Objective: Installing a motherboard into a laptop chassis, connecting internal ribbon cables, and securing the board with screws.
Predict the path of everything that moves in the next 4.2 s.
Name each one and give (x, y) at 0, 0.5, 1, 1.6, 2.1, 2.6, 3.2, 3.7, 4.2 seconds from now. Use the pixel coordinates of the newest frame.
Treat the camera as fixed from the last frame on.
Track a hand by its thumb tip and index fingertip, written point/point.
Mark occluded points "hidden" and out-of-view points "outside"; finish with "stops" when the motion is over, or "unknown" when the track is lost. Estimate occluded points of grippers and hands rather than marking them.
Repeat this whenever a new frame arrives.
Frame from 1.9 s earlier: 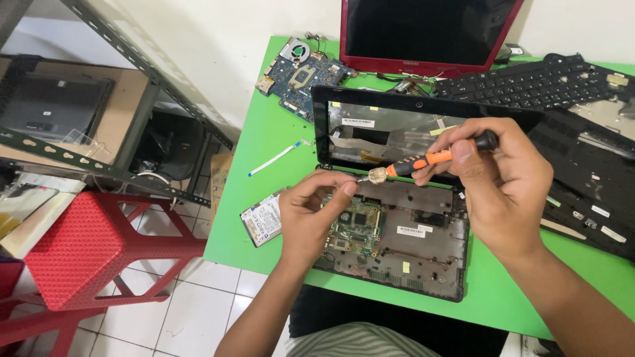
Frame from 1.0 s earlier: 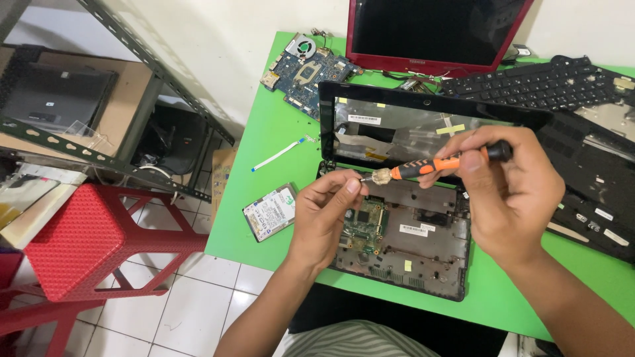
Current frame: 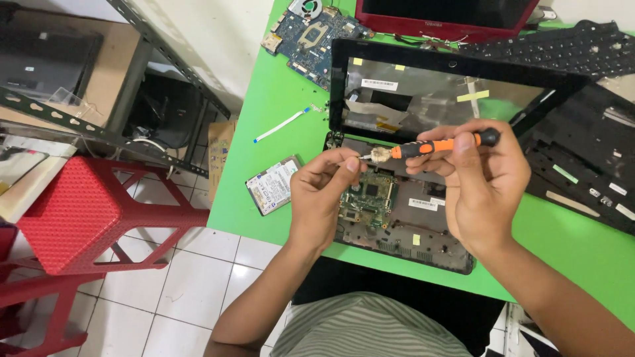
orange and black screwdriver: (429, 148) (398, 159) (401, 160) (408, 165) (406, 168) (405, 177) (404, 176) (408, 180) (408, 170)
tiny screw: (359, 158) (333, 173) (336, 172) (341, 170) (341, 169) (339, 166) (340, 167) (341, 173) (342, 182)
left hand: (353, 163)/(359, 158) (332, 185)/(330, 172) (331, 179)/(335, 170) (336, 176)/(340, 168) (336, 175)/(341, 168) (333, 173)/(341, 165) (336, 174)/(343, 166) (334, 180)/(340, 171) (341, 188)/(340, 180)
right hand: (460, 138)/(455, 138) (431, 148)/(423, 147) (433, 149)/(427, 149) (443, 158)/(437, 159) (434, 162)/(433, 167) (438, 181)/(439, 172) (434, 176)/(439, 171) (433, 179)/(443, 181) (433, 161)/(430, 158)

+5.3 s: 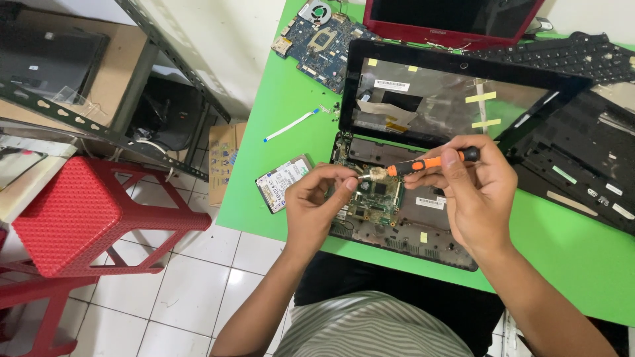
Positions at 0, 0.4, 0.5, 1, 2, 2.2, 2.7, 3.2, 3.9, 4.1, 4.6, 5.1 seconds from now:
orange and black screwdriver: (420, 166) (419, 167) (419, 168) (404, 180) (345, 203) (342, 206) (340, 211) (340, 211) (339, 207) (336, 209) (363, 191) (392, 171)
tiny screw: (358, 178) (359, 179) (359, 179) (351, 197) hidden hidden hidden hidden hidden hidden hidden (346, 189)
left hand: (354, 182)/(355, 177) (356, 183)/(358, 182) (355, 184)/(357, 181) (329, 203)/(335, 193) (327, 218)/(328, 213) (326, 218)/(328, 213) (327, 217)/(328, 213) (327, 217)/(327, 213) (328, 219)/(329, 206) (328, 218)/(328, 208) (327, 218)/(330, 207) (351, 206)/(348, 191)
right hand: (446, 155)/(442, 150) (444, 156)/(441, 152) (444, 156)/(441, 152) (421, 169)/(415, 166) (343, 196)/(341, 191) (341, 202)/(342, 197) (338, 208)/(339, 201) (339, 210)/(337, 204) (337, 208)/(335, 202) (336, 210)/(332, 204) (370, 183)/(366, 178) (419, 152)/(411, 155)

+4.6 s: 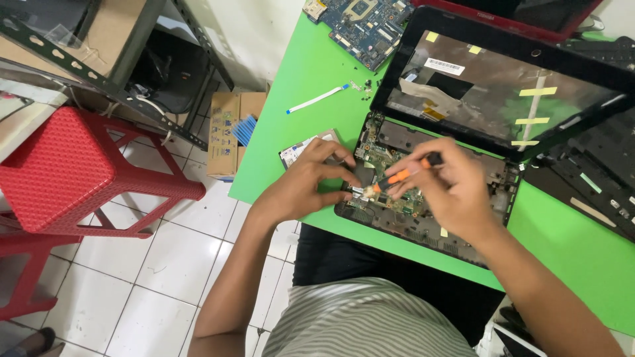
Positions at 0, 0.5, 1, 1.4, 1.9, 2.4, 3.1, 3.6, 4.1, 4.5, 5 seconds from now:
orange and black screwdriver: (400, 177) (427, 159) (431, 156) (432, 157) (434, 158) (433, 159) (426, 156) (412, 175) (392, 188) (390, 190) (382, 189)
tiny screw: hidden (375, 173) (380, 165) (380, 165) (382, 167) (379, 167) (378, 168) (366, 195) hidden hidden hidden
left hand: (351, 200)/(355, 190) (383, 191)/(381, 175) (383, 170)/(379, 161) (381, 166)/(379, 160) (382, 170)/(381, 163) (379, 172)/(378, 164) (379, 171)/(379, 164) (352, 194)/(357, 183) (348, 199)/(354, 189) stops
right hand: (409, 168)/(406, 163) (461, 142)/(449, 144) (465, 145)/(456, 143) (466, 146)/(457, 144) (472, 148)/(462, 144) (469, 149)/(460, 145) (455, 145)/(446, 145) (436, 159)/(430, 157) (403, 179)/(401, 174) (399, 182)/(396, 177) (393, 178)/(391, 174)

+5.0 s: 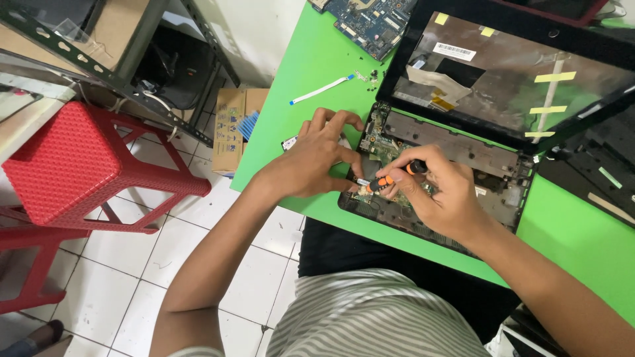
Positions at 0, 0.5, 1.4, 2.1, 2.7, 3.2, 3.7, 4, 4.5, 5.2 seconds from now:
orange and black screwdriver: (388, 179) (385, 180) (358, 180) (361, 170) (357, 175) (360, 176) (362, 174) (361, 174) (360, 174) (357, 177)
left hand: (352, 193)/(357, 181) (354, 193)/(357, 182) (349, 190)/(349, 176) (351, 192)/(353, 179) (348, 191)/(357, 157) (350, 191)/(358, 148) (353, 193)/(353, 181) (353, 192)/(356, 171) (352, 194)/(354, 180) (353, 192)/(350, 181)
right hand: (400, 168)/(397, 163) (395, 168)/(392, 164) (348, 184)/(335, 154) (359, 159)/(344, 136) (359, 169)/(333, 149) (355, 171)/(333, 147) (363, 166)/(339, 144) (354, 173)/(335, 146) (361, 168)/(337, 139) (353, 184)/(342, 156)

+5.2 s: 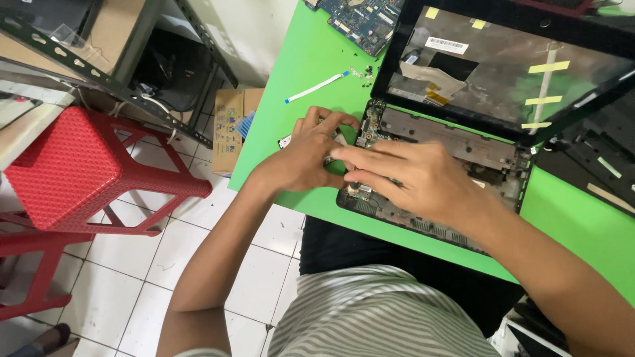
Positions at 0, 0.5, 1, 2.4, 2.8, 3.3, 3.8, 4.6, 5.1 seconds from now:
left hand: (352, 188)/(349, 177) (352, 190)/(352, 179) (348, 187)/(359, 140) (351, 185)/(356, 152) (350, 186)/(356, 147) (349, 187)/(352, 155) (349, 190)/(353, 177) (352, 189)/(358, 177) (356, 189)/(358, 177)
right hand: (351, 179)/(338, 151) (369, 164)/(346, 140) (357, 173)/(339, 148) (361, 176)/(335, 142) (359, 178)/(336, 145) (357, 171)/(337, 148) (352, 173)/(342, 157) (355, 180)/(349, 177) (355, 185)/(336, 165)

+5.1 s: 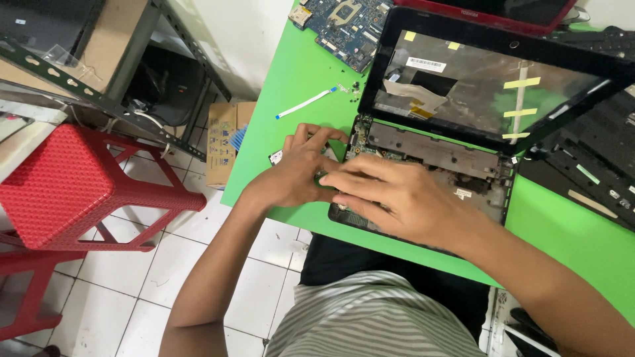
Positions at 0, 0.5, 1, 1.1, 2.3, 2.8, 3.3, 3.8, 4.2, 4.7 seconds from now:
orange and black screwdriver: (343, 195) (382, 177) (422, 159) (427, 154) (467, 170) (476, 155) (477, 149) (434, 163) (421, 179) (407, 188)
display cable with silver connector: hidden hidden (373, 151) (373, 151) (373, 151) (377, 147) (362, 109) (369, 150) (368, 151) (368, 142)
left hand: (346, 201)/(348, 190) (343, 199)/(343, 191) (344, 210)/(351, 203) (347, 219)/(344, 214) (374, 162)/(363, 161) (384, 150)/(391, 144) (370, 114)/(373, 107) (373, 151)/(373, 150) (372, 143)/(369, 149) (371, 132)/(365, 138)
right hand: (342, 199)/(323, 181) (334, 199)/(334, 193) (454, 146)/(448, 135) (460, 141)/(456, 127) (515, 134)/(503, 122) (540, 133)/(526, 123) (546, 134)/(534, 123) (473, 138)/(467, 134) (434, 152)/(437, 147) (382, 150)/(382, 142)

